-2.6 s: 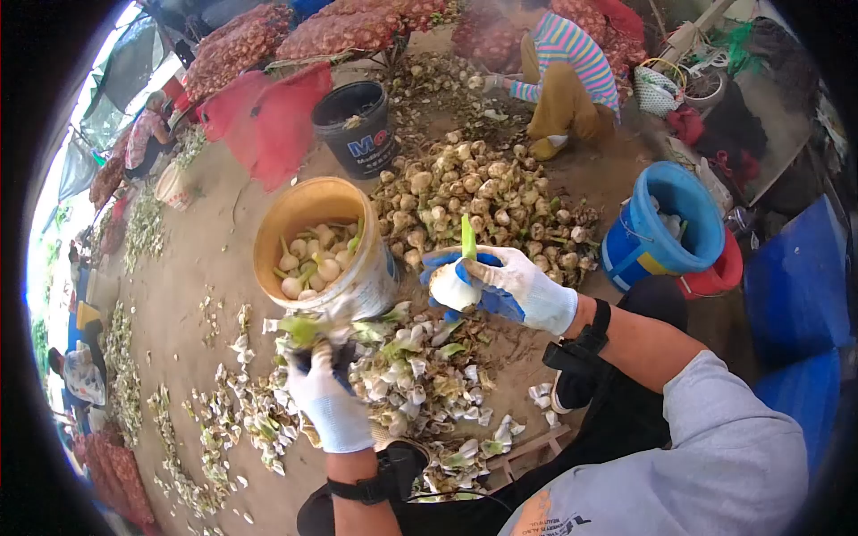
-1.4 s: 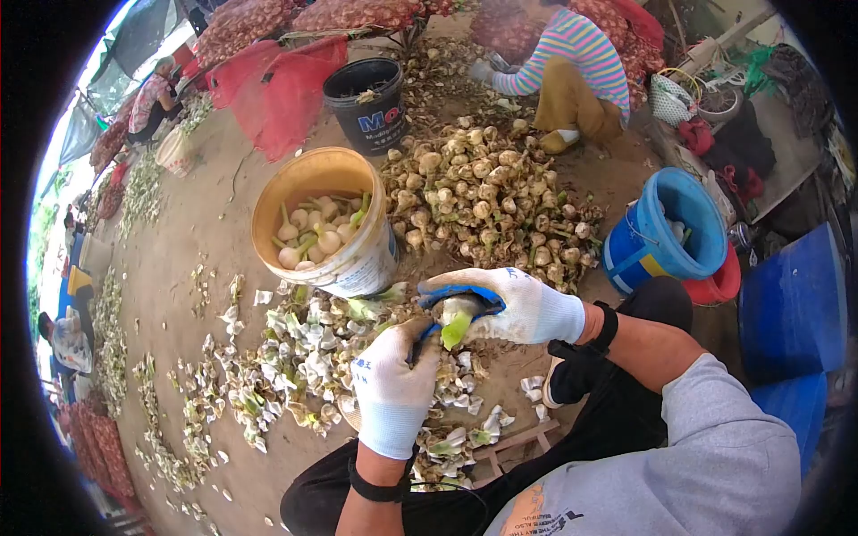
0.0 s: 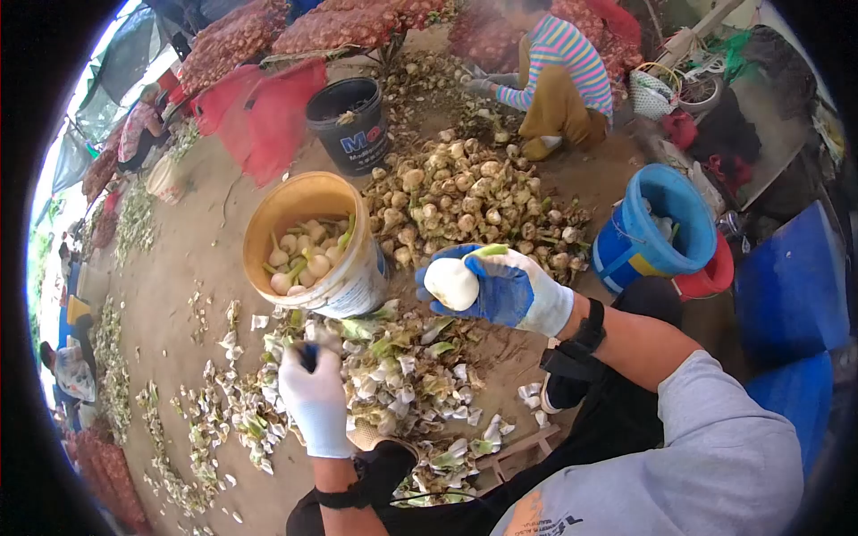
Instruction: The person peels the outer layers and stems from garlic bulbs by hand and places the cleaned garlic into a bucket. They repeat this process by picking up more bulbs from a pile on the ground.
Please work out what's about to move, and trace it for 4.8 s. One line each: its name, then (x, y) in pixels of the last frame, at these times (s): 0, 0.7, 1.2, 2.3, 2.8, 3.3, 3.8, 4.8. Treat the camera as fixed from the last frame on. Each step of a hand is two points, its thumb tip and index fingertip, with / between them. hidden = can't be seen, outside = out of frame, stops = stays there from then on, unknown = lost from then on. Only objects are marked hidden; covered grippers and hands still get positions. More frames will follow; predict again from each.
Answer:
garlic bulb with green stem: (452, 283) (305, 253) (305, 253) hidden hidden hidden hidden hidden
garlic bulb with green stem: hidden hidden hidden (430, 283) (419, 310) (423, 296) (413, 305) (424, 302)
left hand: (325, 342)/(322, 353) (389, 371)/(366, 382) (407, 378)/(393, 375) (446, 339)/(428, 312) (430, 354)/(413, 352) (429, 348)/(416, 357) (371, 313)/(377, 314) (392, 324)/(382, 307)
right hand: (474, 256)/(434, 261) (381, 237)/(380, 236) (467, 226)/(458, 216) (426, 289)/(412, 271) (427, 348)/(403, 286) (426, 335)/(410, 274) (419, 342)/(405, 277) (428, 311)/(408, 291)

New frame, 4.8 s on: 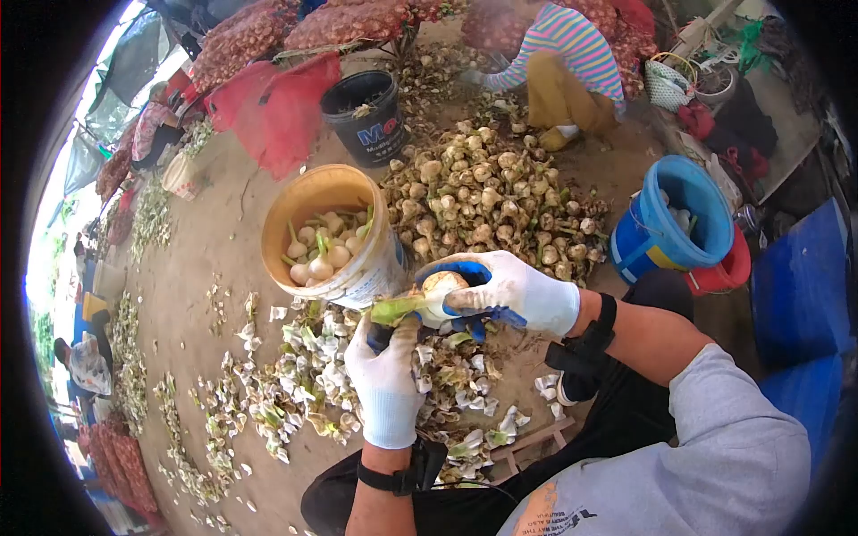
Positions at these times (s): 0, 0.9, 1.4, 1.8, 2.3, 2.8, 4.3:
garlic bulb with green stem: (441, 292) (435, 294) (452, 247) (423, 309) (427, 311) (434, 313) (305, 255)
left hand: (409, 314)/(399, 297) (420, 333)/(411, 325) (352, 341)/(332, 324) (434, 336)/(412, 308) (370, 325)/(361, 324) (418, 343)/(410, 329) (355, 383)/(341, 394)
right hand: (445, 301)/(425, 281) (434, 285)/(439, 281) (473, 226)/(470, 223) (447, 323)/(436, 303) (468, 317)/(446, 313) (470, 326)/(455, 315) (408, 253)/(415, 249)

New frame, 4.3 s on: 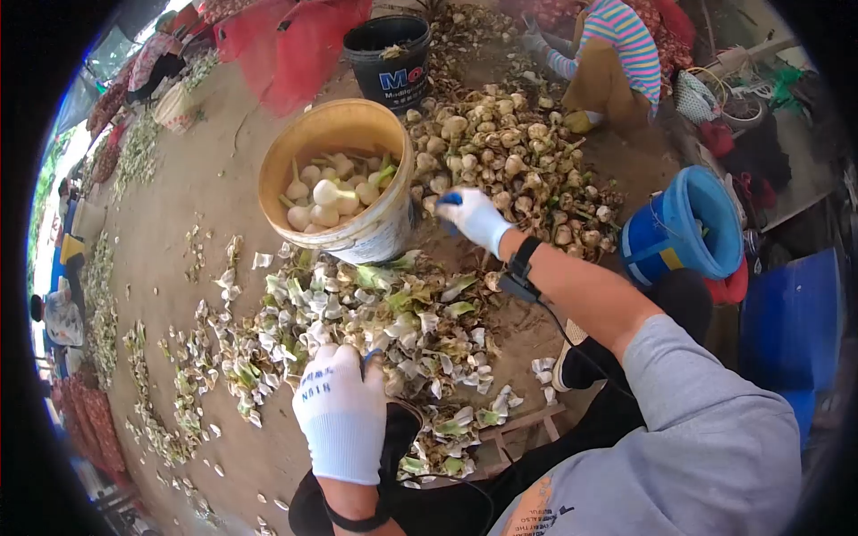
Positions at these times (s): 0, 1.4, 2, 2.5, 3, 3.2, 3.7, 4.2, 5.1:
garlic bulb with green stem: hidden (527, 246) (511, 274) (514, 265) (497, 278) (497, 272) (491, 271) (502, 261) (492, 290)
left hand: (373, 358)/(353, 371) (527, 317)/(515, 294) (516, 319)/(514, 320) (514, 325)/(516, 337) (483, 280)/(465, 270) (485, 291)/(470, 271) (473, 289)/(456, 266) (491, 297)/(473, 280) (481, 318)/(470, 304)
right hand: (435, 209)/(440, 206) (544, 272)/(516, 231) (537, 316)/(509, 254) (528, 306)/(524, 234) (514, 315)/(510, 250) (542, 261)/(496, 253) (530, 256)/(491, 249) (519, 255)/(498, 241) (507, 315)/(501, 282)

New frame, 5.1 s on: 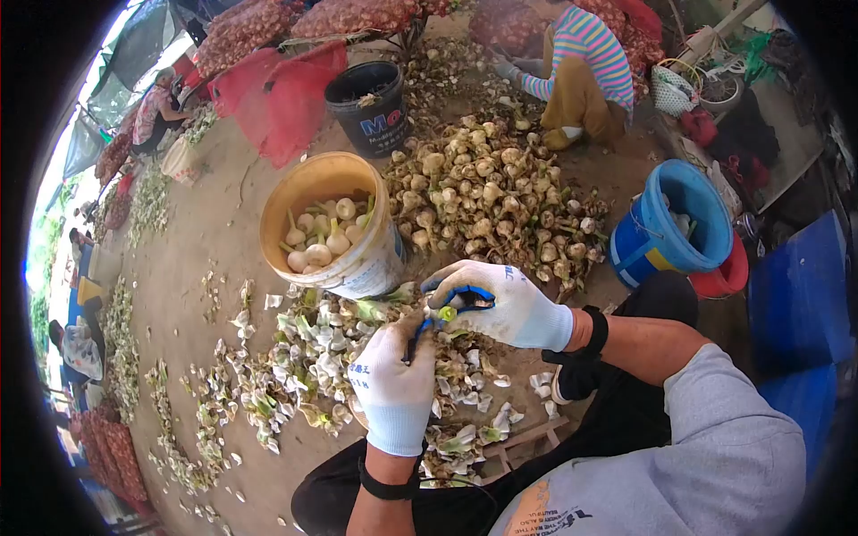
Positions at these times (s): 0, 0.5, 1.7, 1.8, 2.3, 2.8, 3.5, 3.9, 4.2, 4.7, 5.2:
garlic bulb with green stem: (440, 308) (438, 297) (313, 251) (313, 251) hidden hidden hidden hidden hidden hidden hidden
garlic bulb with green stem: hidden hidden (478, 303) (477, 302) (482, 279) (466, 292) (449, 267) (437, 296) (443, 289) (444, 282) (454, 285)
left hand: (426, 332)/(416, 321) (400, 322)/(396, 315) (355, 362)/(339, 370) (363, 365)/(348, 368) (448, 367)/(431, 366) (474, 335)/(459, 331) (415, 299)/(411, 310) (412, 302)/(409, 293) (418, 310)/(412, 294) (416, 302)/(406, 287) (433, 313)/(419, 295)
right hand: (447, 328)/(437, 301) (450, 302)/(438, 277) (458, 275)/(465, 266) (480, 296)/(480, 289) (463, 282)/(485, 273) (466, 325)/(443, 273) (453, 302)/(437, 240) (444, 331)/(422, 270) (460, 267)/(425, 270) (456, 272)/(432, 263) (447, 278)/(437, 269)

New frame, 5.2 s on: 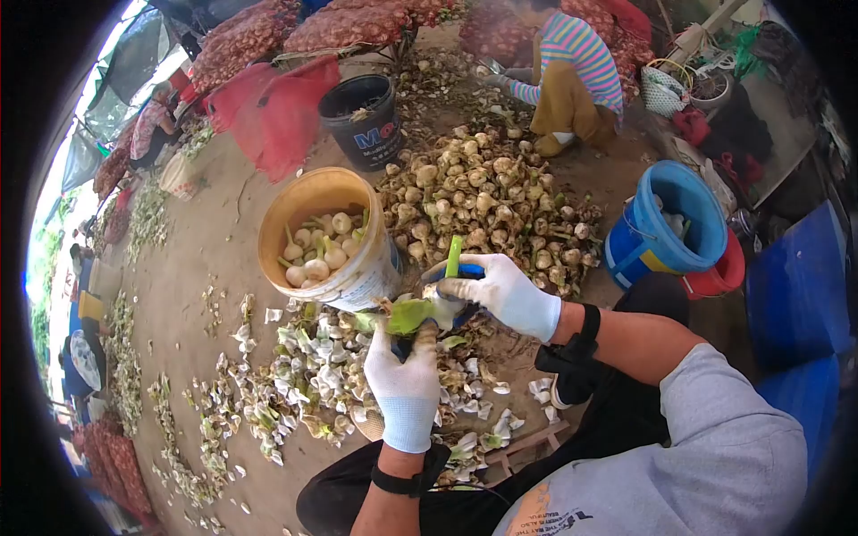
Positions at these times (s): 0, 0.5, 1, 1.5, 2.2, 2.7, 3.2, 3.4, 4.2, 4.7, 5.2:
garlic bulb with green stem: (444, 296) (442, 297) (433, 320) (429, 327) (420, 315) (434, 298) (443, 273) (422, 246) (318, 255) hidden hidden
garlic bulb with green stem: hidden hidden hidden hidden hidden hidden hidden hidden hidden (470, 299) (452, 319)
left hand: (426, 323)/(411, 307) (399, 350)/(380, 331) (420, 348)/(410, 335) (413, 351)/(402, 340) (404, 349)/(386, 338) (361, 332)/(358, 330) (348, 364)/(333, 367) (317, 363)/(306, 365) (381, 370)/(367, 371) (422, 391)/(403, 386) (454, 360)/(444, 352)
right hand: (438, 290)/(429, 281) (447, 312)/(432, 271) (440, 348)/(429, 311) (440, 341)/(429, 315) (426, 310)/(423, 286) (451, 285)/(436, 268) (464, 248)/(442, 248) (436, 224)/(429, 227) (482, 294)/(478, 285) (460, 305)/(477, 299) (465, 355)/(441, 301)

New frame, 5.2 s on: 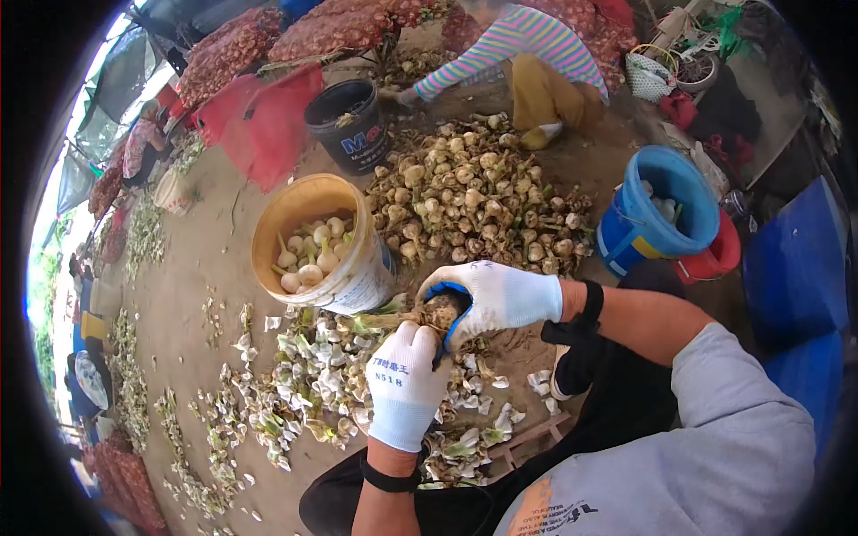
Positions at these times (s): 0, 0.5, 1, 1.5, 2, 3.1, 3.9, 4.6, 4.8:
garlic bulb with green stem: (437, 315) (431, 268) (419, 305) (418, 295) (412, 287) (412, 304) (407, 342) (406, 336) (384, 316)
left hand: (442, 355)/(431, 348) (420, 338)/(404, 346) (394, 313)/(391, 308) (396, 322)/(384, 305) (386, 321)/(377, 310) (405, 345)/(390, 315) (338, 332)/(328, 333) (391, 363)/(383, 338) (399, 374)/(398, 360)
right hand: (451, 349)/(426, 298) (428, 303)/(415, 254) (420, 341)/(400, 285) (420, 280)/(404, 294) (423, 263)/(415, 265) (429, 320)/(415, 302) (452, 356)/(427, 360) (418, 322)/(409, 309) (399, 300)/(392, 290)

